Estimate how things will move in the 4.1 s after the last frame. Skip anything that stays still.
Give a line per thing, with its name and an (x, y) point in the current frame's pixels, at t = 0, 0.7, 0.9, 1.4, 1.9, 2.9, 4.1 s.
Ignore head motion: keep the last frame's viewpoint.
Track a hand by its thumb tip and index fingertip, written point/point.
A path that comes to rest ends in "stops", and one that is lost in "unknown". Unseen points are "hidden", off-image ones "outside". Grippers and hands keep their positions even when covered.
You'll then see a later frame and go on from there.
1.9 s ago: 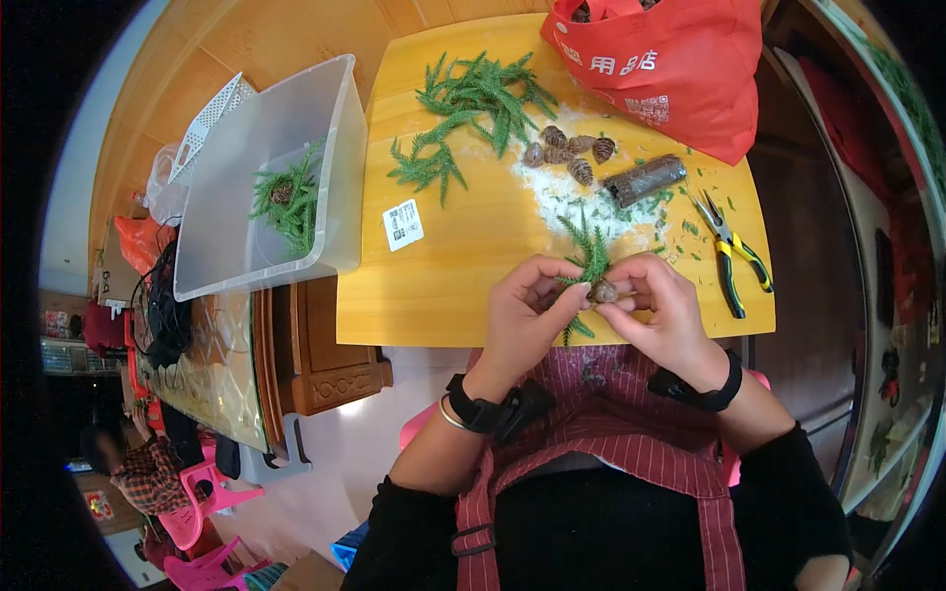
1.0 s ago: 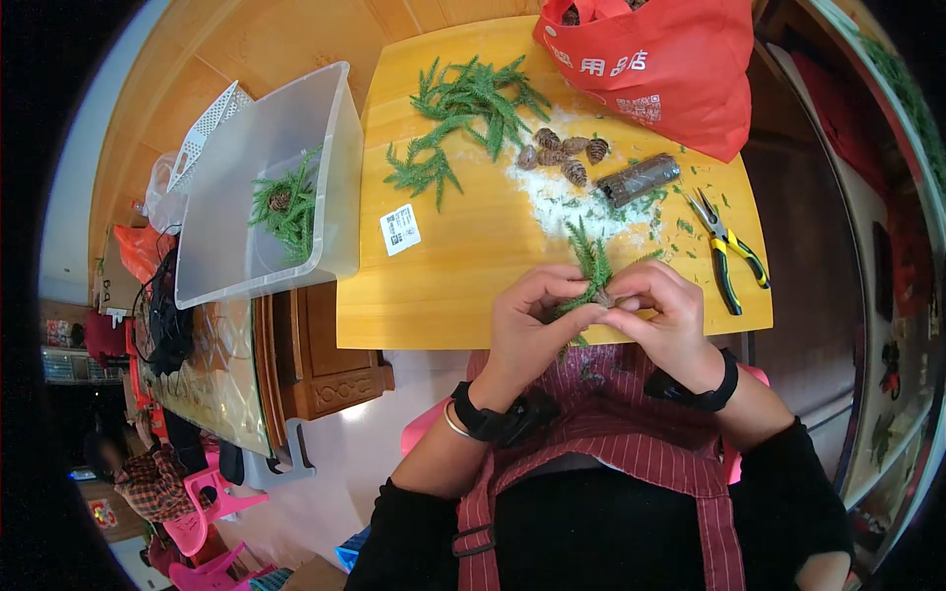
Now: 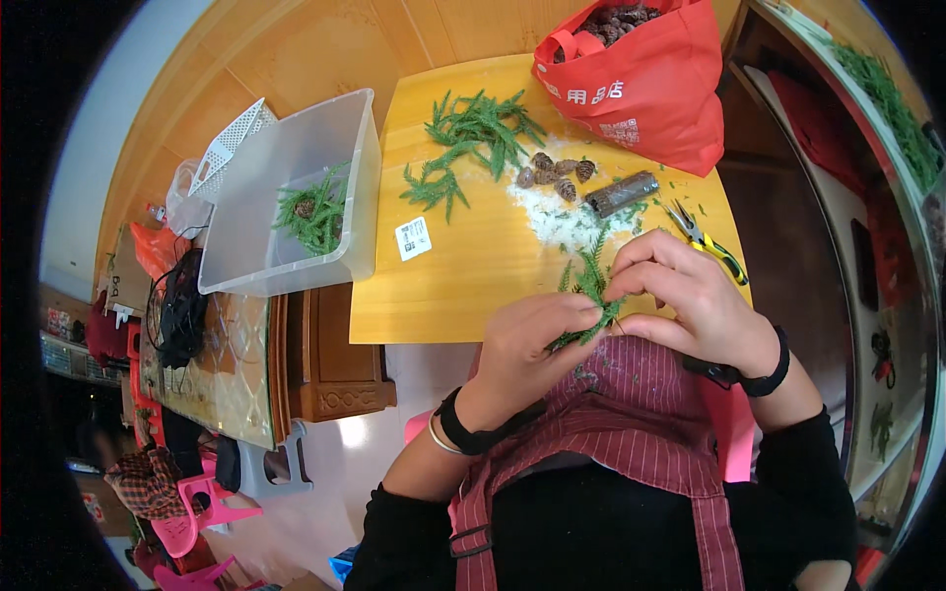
green sprig wreath with pine cone: (590, 307) (598, 335) (608, 337) (608, 314) (606, 332) (599, 335) (598, 312)
yellow and black pliers: (701, 241) (701, 241) (701, 241) (701, 241) (697, 239) (704, 322) (702, 325)
left hand: (598, 333)/(592, 316) (609, 357)/(604, 342) (609, 361)/(605, 343) (603, 338)/(595, 316) (593, 357)/(583, 329) (590, 363)/(585, 333) (595, 338)/(586, 317)
right hand: (623, 327)/(621, 294) (635, 351)/(634, 326) (637, 347)/(635, 327) (688, 288)/(697, 254) (708, 282)/(718, 252) (738, 358)/(752, 346) (726, 370)/(746, 359)

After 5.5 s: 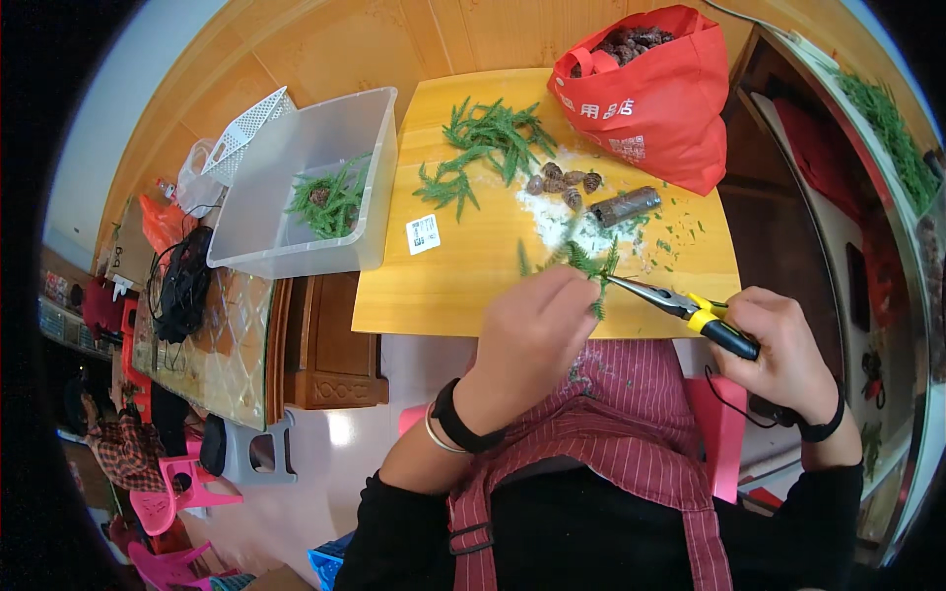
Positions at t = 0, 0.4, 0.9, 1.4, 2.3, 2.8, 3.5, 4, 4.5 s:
green sprig wreath with pine cone: (587, 275) (604, 330) (604, 372) (581, 296) (590, 314) (599, 373) (591, 320) (602, 379) (591, 307)
yellow and black pliers: (692, 310) (703, 318) (696, 330) (696, 305) (697, 315) (693, 324) (689, 311) (690, 325) (693, 302)
left hand: (589, 309)/(587, 295) (598, 348)/(591, 324) (591, 376)/(590, 349) (592, 313)/(584, 302) (590, 347)/(584, 327) (589, 382)/(588, 349) (589, 341)/(580, 323) (586, 385)/(585, 347) (591, 330)/(582, 311)
right hand: (724, 354)/(742, 342) (731, 359)/(741, 341) (722, 358)/(732, 342) (729, 345)/(748, 335) (725, 343)/(744, 337) (716, 358)/(740, 342) (715, 347)/(734, 337) (709, 355)/(715, 339) (721, 342)/(740, 333)

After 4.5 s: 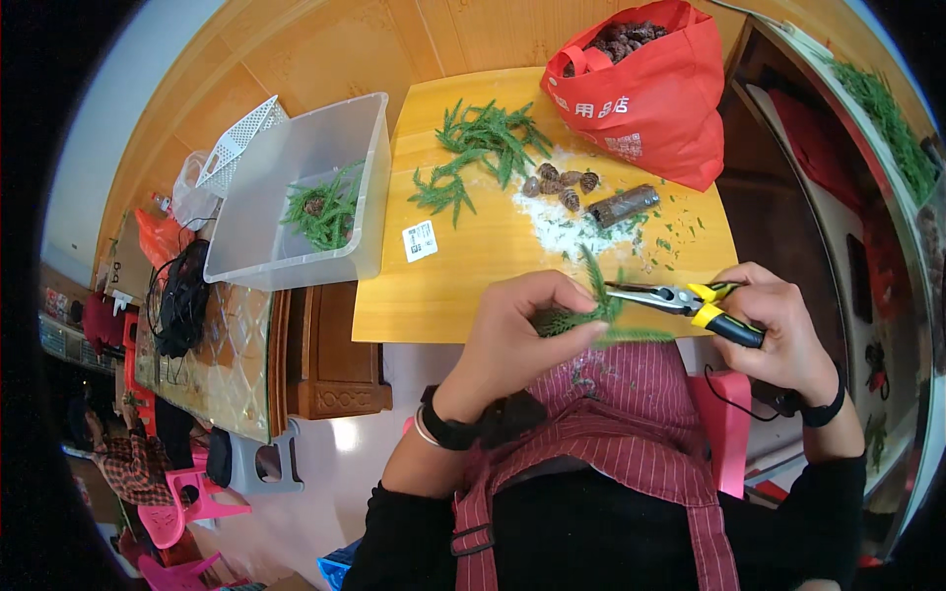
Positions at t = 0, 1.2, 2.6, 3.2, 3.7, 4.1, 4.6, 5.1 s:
green sprig wreath with pine cone: (591, 312) (606, 346) (582, 306) (594, 313) (587, 307) (592, 312) stops
yellow and black pliers: (695, 303) (694, 318) (692, 307) (697, 301) (700, 310) (699, 314) (703, 320) (705, 321)
left hand: (592, 335)/(582, 317) (597, 366)/(588, 339) (587, 329)/(577, 316) (598, 325)/(595, 301) (596, 319)/(590, 309) (596, 324)/(590, 312) (599, 331)/(590, 319) (596, 335)/(589, 319)

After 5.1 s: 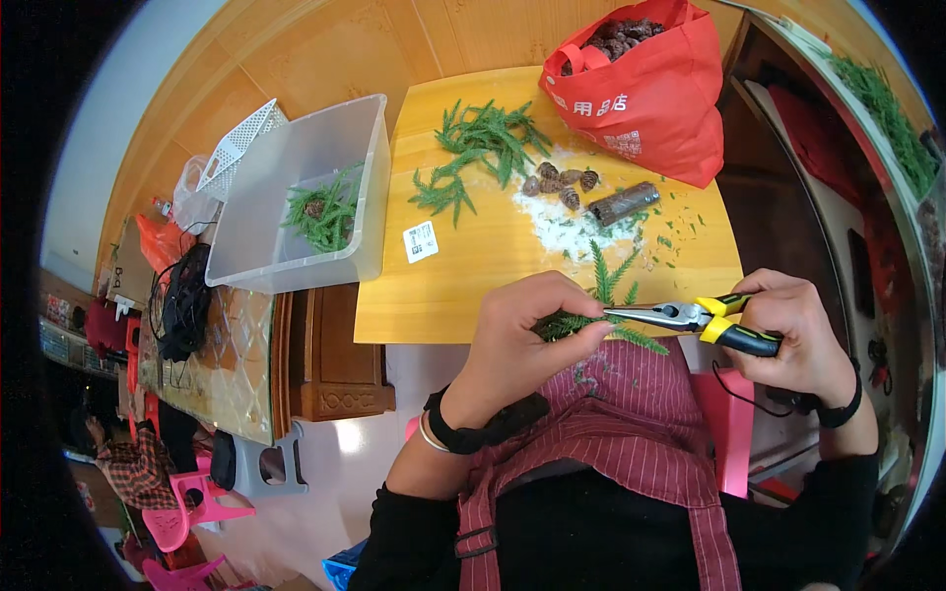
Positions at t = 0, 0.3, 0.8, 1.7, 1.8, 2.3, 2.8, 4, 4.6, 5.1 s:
green sprig wreath with pine cone: (596, 313) (607, 308) (631, 316) (599, 320) (598, 320) (600, 321) (611, 326) (618, 333) stops
yellow and black pliers: (707, 318) (714, 334) (729, 357) (710, 320) (709, 319) (715, 327) (717, 326) stops
left hand: (597, 332)/(590, 317) (601, 338)/(601, 319) (617, 371)/(632, 346) (601, 345)/(593, 318) (602, 345)/(594, 322) (603, 350)/(605, 333) (607, 350)/(608, 335) (623, 362)/(624, 337) (626, 375)/(632, 342) (625, 374)/(626, 346)
right hand: (731, 349)/(759, 342) (738, 374)/(769, 347) (766, 379)/(766, 380) (728, 365)/(750, 330) (727, 362)/(754, 329) (732, 358)/(761, 336) (729, 363)/(751, 341) (734, 373)/(767, 342) (741, 343)/(771, 321) (743, 351)/(766, 326)

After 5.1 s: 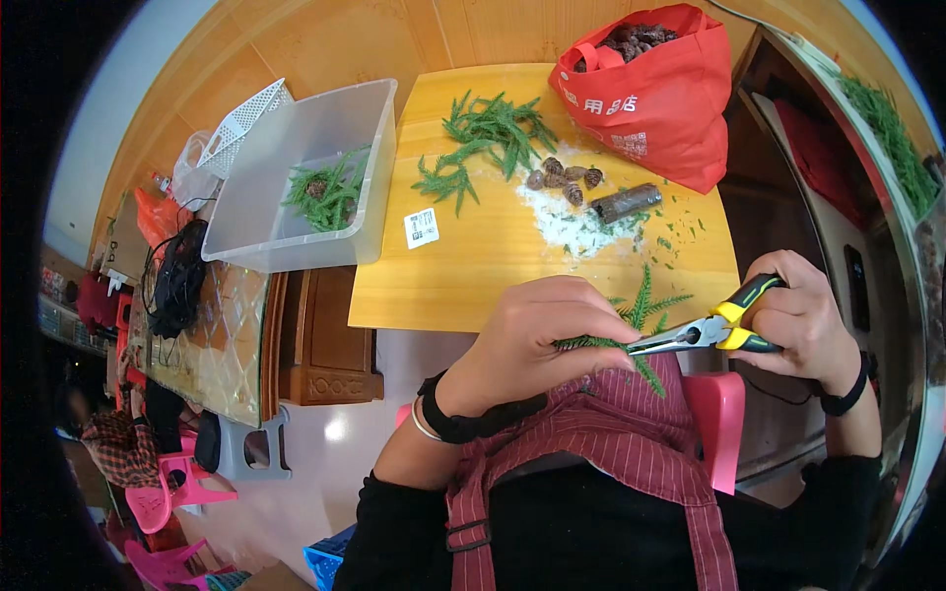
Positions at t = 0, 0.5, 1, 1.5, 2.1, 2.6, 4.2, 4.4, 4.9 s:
green sprig wreath with pine cone: (621, 331) (620, 327) (615, 297) (615, 311) (603, 318) (592, 279) (330, 211) stops
yellow and black pliers: (721, 328) (722, 328) (720, 315) (712, 319) (701, 308) (687, 295) hidden (696, 247) (696, 247)
green sprig ring: (445, 179) (445, 179) (445, 179) (445, 179) (445, 179) (445, 179) (541, 189) (576, 216) (580, 255)
left hand: (625, 366)/(628, 338) (625, 357)/(630, 335) (623, 336)/(625, 308) (614, 328)/(619, 317) (605, 336)/(603, 307) (603, 304)/(586, 281) (507, 186)/(515, 160) (539, 212)/(557, 194) (554, 245)/(568, 250)
right hand: (739, 351)/(763, 327) (738, 358)/(771, 337) (727, 350)/(757, 321) (720, 354)/(746, 336) (707, 349)/(744, 333) (696, 354)/(721, 321) (611, 208)/(606, 185) (590, 218)/(583, 189) (594, 239)/(585, 208)

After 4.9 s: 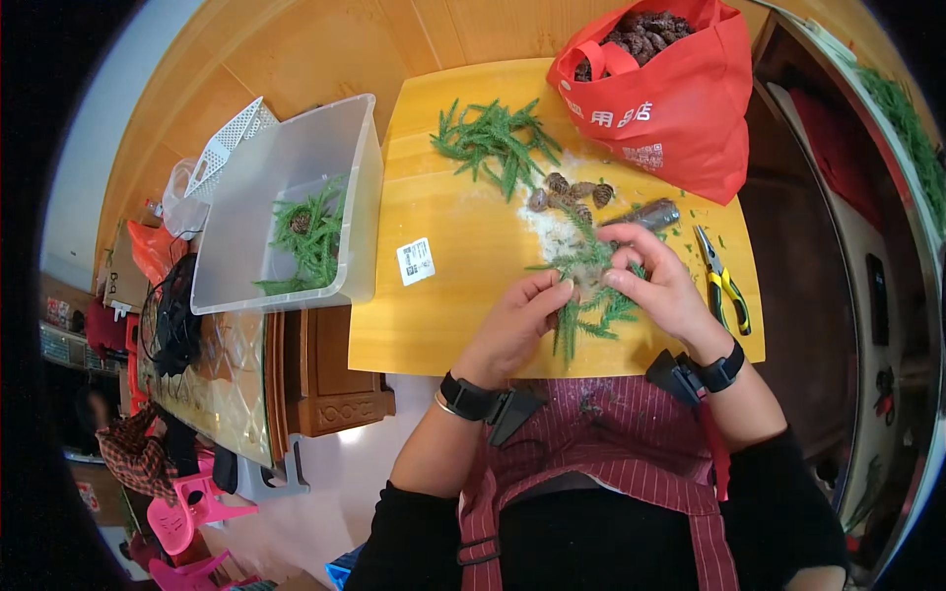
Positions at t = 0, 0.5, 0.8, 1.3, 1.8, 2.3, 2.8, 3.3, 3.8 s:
left hand: (561, 285)/(577, 287) (585, 295)/(561, 246) (580, 298)/(568, 270) (546, 273)/(544, 257) (569, 291)/(565, 263) (576, 287)/(567, 267) (567, 285)/(565, 267) (565, 284)/(564, 270) (559, 277)/(562, 266)
right hand: (607, 281)/(596, 242) (609, 278)/(605, 246) (616, 261)/(601, 237) (594, 315)/(595, 225) (614, 292)/(602, 215) (591, 321)/(590, 241) (598, 315)/(598, 235) (603, 309)/(599, 243) (604, 308)/(608, 258)

